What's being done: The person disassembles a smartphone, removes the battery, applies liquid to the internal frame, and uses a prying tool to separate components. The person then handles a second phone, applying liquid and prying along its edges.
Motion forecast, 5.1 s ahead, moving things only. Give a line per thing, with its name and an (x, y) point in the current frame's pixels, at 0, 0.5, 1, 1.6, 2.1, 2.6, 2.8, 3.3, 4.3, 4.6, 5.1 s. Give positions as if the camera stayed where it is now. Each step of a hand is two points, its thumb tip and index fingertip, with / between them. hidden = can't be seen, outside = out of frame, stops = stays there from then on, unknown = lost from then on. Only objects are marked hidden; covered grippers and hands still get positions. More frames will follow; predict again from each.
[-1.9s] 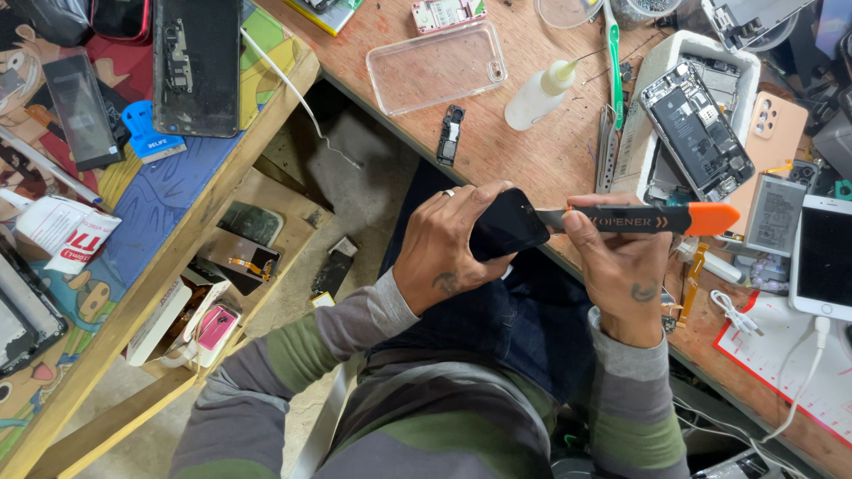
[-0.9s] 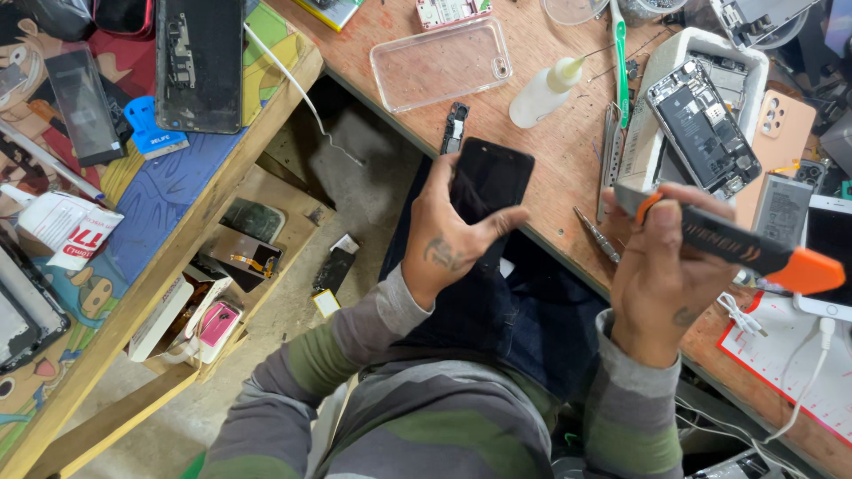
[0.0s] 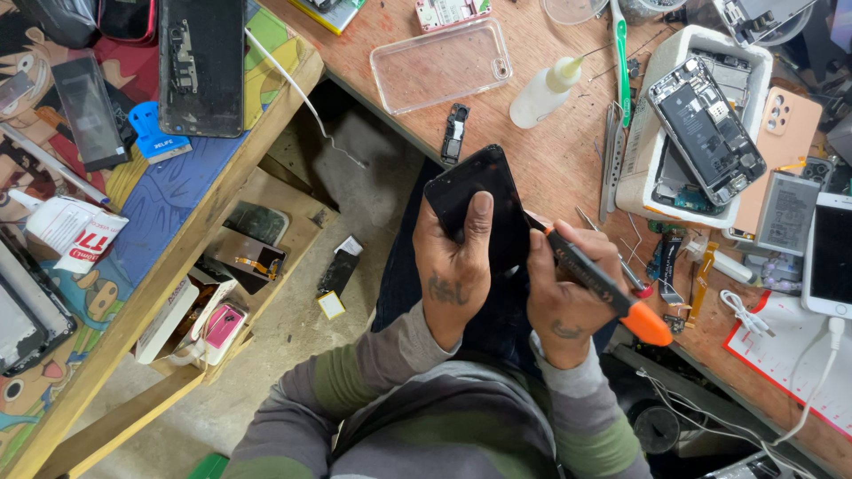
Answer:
black smartphone: (482, 209) (483, 216) (484, 211) (499, 190) (486, 182) (485, 185) (488, 186) (504, 194) (525, 226) (548, 213) (575, 205)
black and orange opener pry tool: (595, 278) (593, 280) (621, 243) (635, 212) (626, 237) (629, 255) (630, 258) (638, 262) (662, 232) (687, 249) (707, 263)
left hand: (485, 197)/(485, 186) (485, 209)/(486, 205) (494, 181)/(485, 229) (520, 160)/(522, 164) (498, 150)/(498, 161) (496, 152)/(497, 163) (497, 154)/(499, 162) (527, 170)/(521, 168) (554, 215)/(551, 190) (577, 211)/(531, 141) (604, 245)/(560, 119)
right hand: (539, 231)/(564, 225) (533, 229)/(560, 228) (546, 228)/(564, 218) (557, 206)/(570, 198) (548, 214)/(567, 209) (553, 229)/(572, 224) (554, 231)/(569, 227) (566, 223)/(581, 225) (590, 200)/(607, 198) (621, 213)/(641, 211) (631, 225)/(655, 222)

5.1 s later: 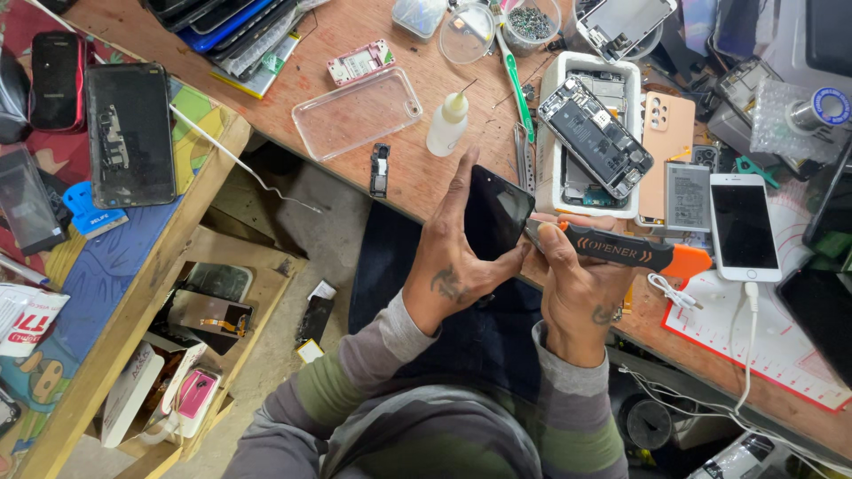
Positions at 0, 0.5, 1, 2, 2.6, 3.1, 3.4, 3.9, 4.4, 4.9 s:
black and orange opener pry tool: (618, 247) (611, 230) (619, 242) (585, 261) (592, 263) (584, 270) (614, 227) (625, 227) (635, 229) (632, 212)
left hand: (528, 247)/(466, 143) (529, 253)/(481, 147) (527, 235)/(457, 139) (525, 216)/(446, 162) (517, 223)/(446, 165) (521, 221)/(463, 194) (524, 221)/(459, 177) (523, 238)/(472, 151) (523, 239)/(472, 141) (522, 236)/(455, 134)
right hand: (549, 225)/(568, 219) (548, 224)/(559, 215) (549, 216)/(565, 212) (531, 204)/(553, 214) (532, 209)/(559, 217) (530, 209)/(554, 219) (542, 201)/(563, 200) (547, 213)/(565, 207) (543, 210)/(562, 206) (545, 202)/(563, 199)

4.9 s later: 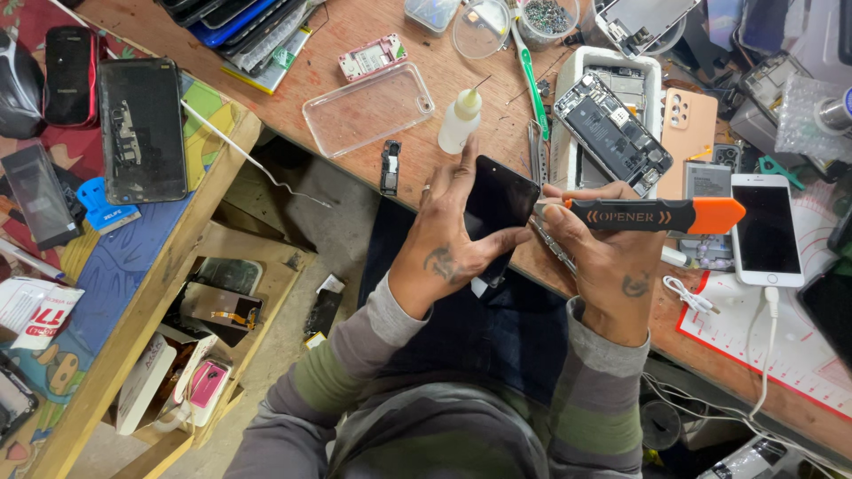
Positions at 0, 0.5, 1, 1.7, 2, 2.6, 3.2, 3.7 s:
black smartphone: (501, 213) (494, 223) (488, 224) (489, 220) (489, 212) (506, 207) (504, 227) (502, 242)
black and orange opener pry tool: (639, 216) (633, 213) (627, 210) (616, 214) (610, 225) (636, 223) (598, 260) (585, 266)
left hand: (527, 238)/(462, 135) (508, 226)/(490, 151) (506, 223)/(496, 163) (499, 222)/(490, 168) (499, 216)/(493, 161) (513, 223)/(502, 168) (500, 256)/(510, 205) (475, 252)/(520, 190)
right hand: (551, 204)/(569, 202) (542, 206)/(561, 201) (534, 207)/(555, 202) (529, 206)/(546, 201) (540, 203)/(544, 207) (545, 215)/(565, 197) (556, 260)/(555, 236) (540, 252)/(554, 234)

